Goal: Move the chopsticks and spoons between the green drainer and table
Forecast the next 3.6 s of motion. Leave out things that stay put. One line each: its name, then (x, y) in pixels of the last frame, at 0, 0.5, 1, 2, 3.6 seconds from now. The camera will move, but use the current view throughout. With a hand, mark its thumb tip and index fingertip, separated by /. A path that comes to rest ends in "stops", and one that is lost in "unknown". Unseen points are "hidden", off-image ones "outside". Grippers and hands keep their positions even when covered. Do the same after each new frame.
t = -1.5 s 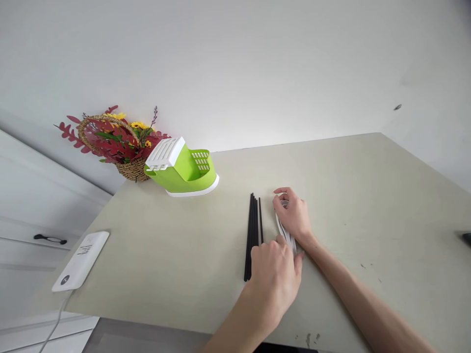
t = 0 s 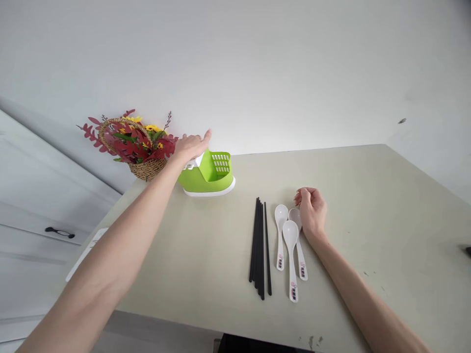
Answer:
green plastic utensil drainer: (204, 172) (246, 169) (280, 171) (281, 175) (281, 175)
left hand: (213, 131)/(202, 147) (266, 120)/(253, 127) (307, 117)/(288, 131) unknown
right hand: (303, 192)/(299, 194) (299, 192)/(295, 196) (297, 192)/(295, 199) (312, 195)/(312, 202) unknown

